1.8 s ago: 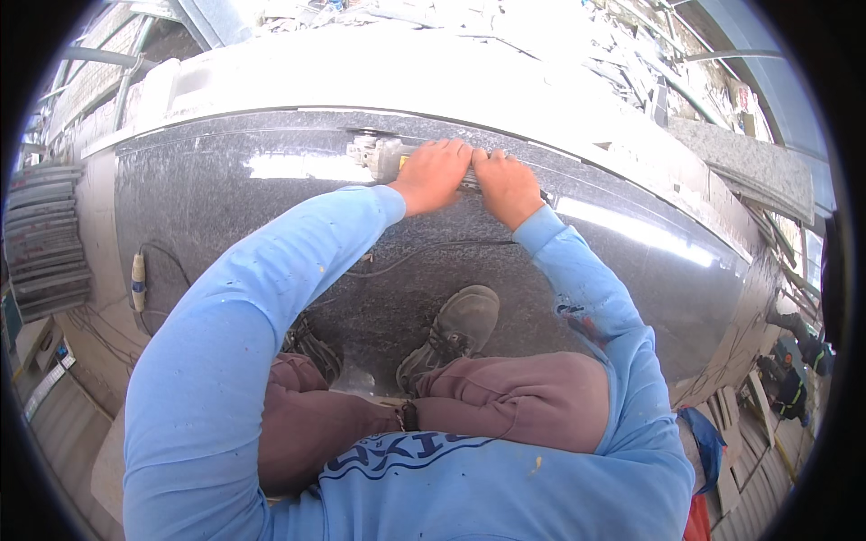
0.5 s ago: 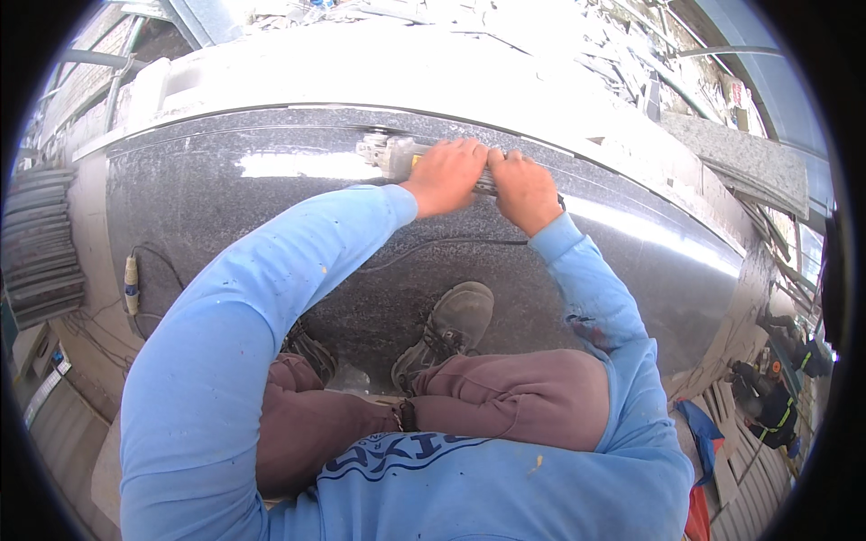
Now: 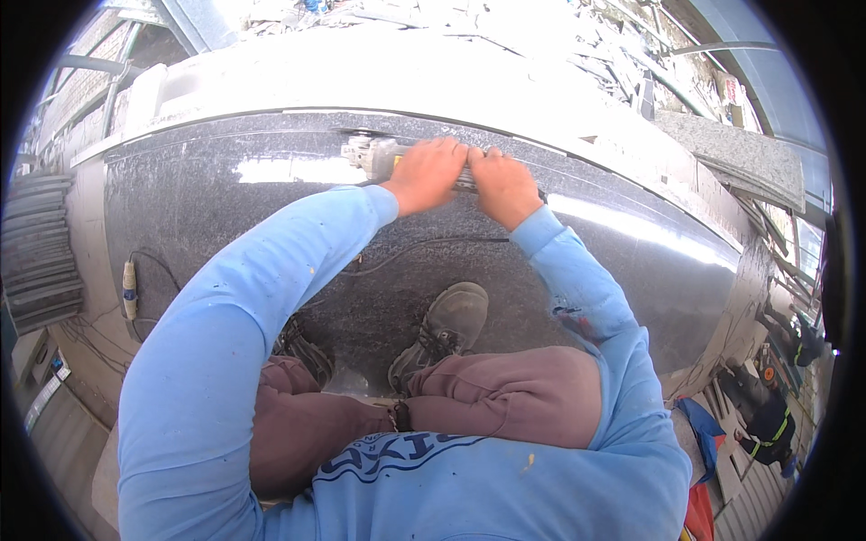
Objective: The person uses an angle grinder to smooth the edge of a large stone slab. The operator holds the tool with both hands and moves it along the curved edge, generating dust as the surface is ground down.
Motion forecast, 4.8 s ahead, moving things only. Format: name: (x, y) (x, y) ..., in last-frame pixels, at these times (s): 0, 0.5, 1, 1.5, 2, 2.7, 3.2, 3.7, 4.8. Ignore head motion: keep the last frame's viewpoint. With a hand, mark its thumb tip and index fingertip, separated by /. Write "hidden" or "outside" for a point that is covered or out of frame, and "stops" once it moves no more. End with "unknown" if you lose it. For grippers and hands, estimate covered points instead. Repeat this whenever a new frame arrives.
gray corded angle grinder: (398, 161) (403, 162) (409, 163) (397, 160) (413, 164) (415, 164) (403, 161) stops
left hand: (452, 190)/(460, 160) (460, 193)/(466, 162) (467, 194)/(475, 163) (452, 189)/(462, 160) (469, 194)/(479, 164) (469, 195)/(479, 165) (457, 190)/(466, 160) (470, 194)/(478, 164) (461, 192)/(471, 162)
right hand: (485, 177)/(482, 162) (491, 178)/(489, 165) (501, 182)/(498, 166) (487, 179)/(480, 160) (504, 183)/(499, 168) (506, 183)/(501, 168) (492, 178)/(487, 164) (505, 186)/(498, 167) (495, 182)/(491, 165)

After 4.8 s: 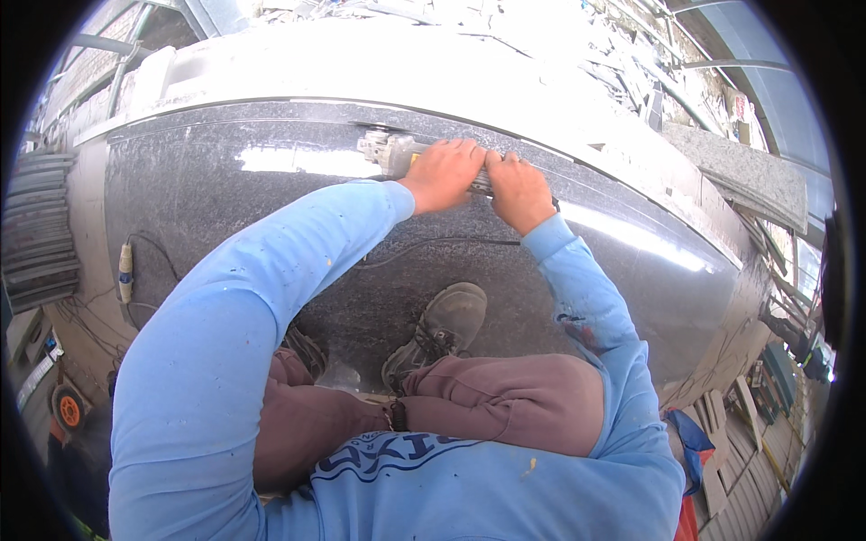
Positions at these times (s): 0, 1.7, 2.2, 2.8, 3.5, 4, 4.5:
gray corded angle grinder: (411, 158) (260, 117) (365, 102) (381, 156) (454, 190) (460, 166) (431, 159)
left hand: (467, 191)/(478, 161) (302, 119)/(305, 111) (419, 140)/(422, 126) (431, 210)/(464, 195) (486, 237)/(526, 200) (501, 199)/(521, 179) (480, 178)/(491, 163)
right hand: (501, 183)/(499, 166) (330, 149)/(332, 111) (399, 214)/(443, 143) (445, 273)/(467, 230) (538, 272)/(531, 224) (529, 229)/(533, 193) (503, 208)/(508, 178)

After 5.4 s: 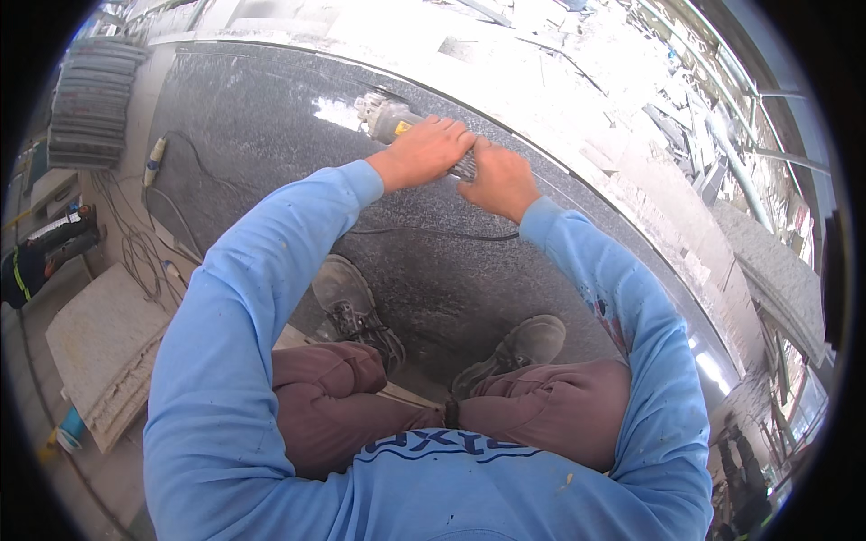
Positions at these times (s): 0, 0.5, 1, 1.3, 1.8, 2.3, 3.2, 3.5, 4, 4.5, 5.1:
left hand: (442, 167)/(464, 139) (439, 169)/(463, 141) (426, 167)/(451, 133) (437, 172)/(464, 139) (430, 169)/(456, 134) (445, 174)/(473, 142) (464, 169)/(470, 147) (460, 168)/(466, 146) (462, 174)/(470, 150) (449, 163)/(461, 140) (460, 180)/(476, 147)
right hand: (463, 185)/(480, 156) (463, 184)/(477, 157) (455, 176)/(462, 153) (463, 186)/(475, 159) (458, 179)/(467, 156) (469, 188)/(481, 161) (466, 182)/(476, 146) (466, 178)/(474, 144) (464, 182)/(474, 152) (458, 174)/(463, 150) (474, 188)/(481, 167)

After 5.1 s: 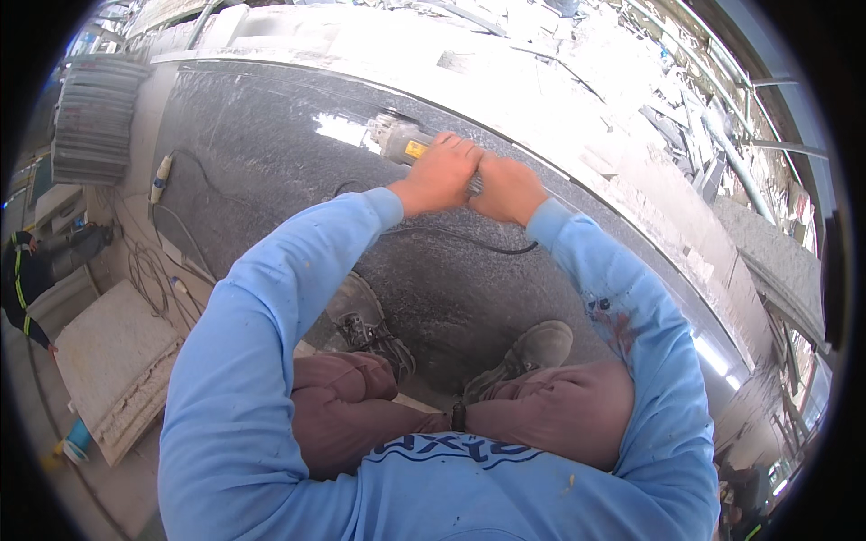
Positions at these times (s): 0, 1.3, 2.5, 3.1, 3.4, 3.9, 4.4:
left hand: (466, 190)/(480, 157) (450, 181)/(465, 150) (467, 193)/(482, 160) (463, 188)/(477, 155) (466, 192)/(482, 159) (459, 185)/(474, 151) (460, 185)/(474, 153)
right hand: (479, 198)/(486, 176) (465, 191)/(469, 172) (484, 205)/(489, 186) (478, 200)/(482, 181) (483, 201)/(486, 182) (472, 193)/(476, 176) (473, 195)/(477, 177)

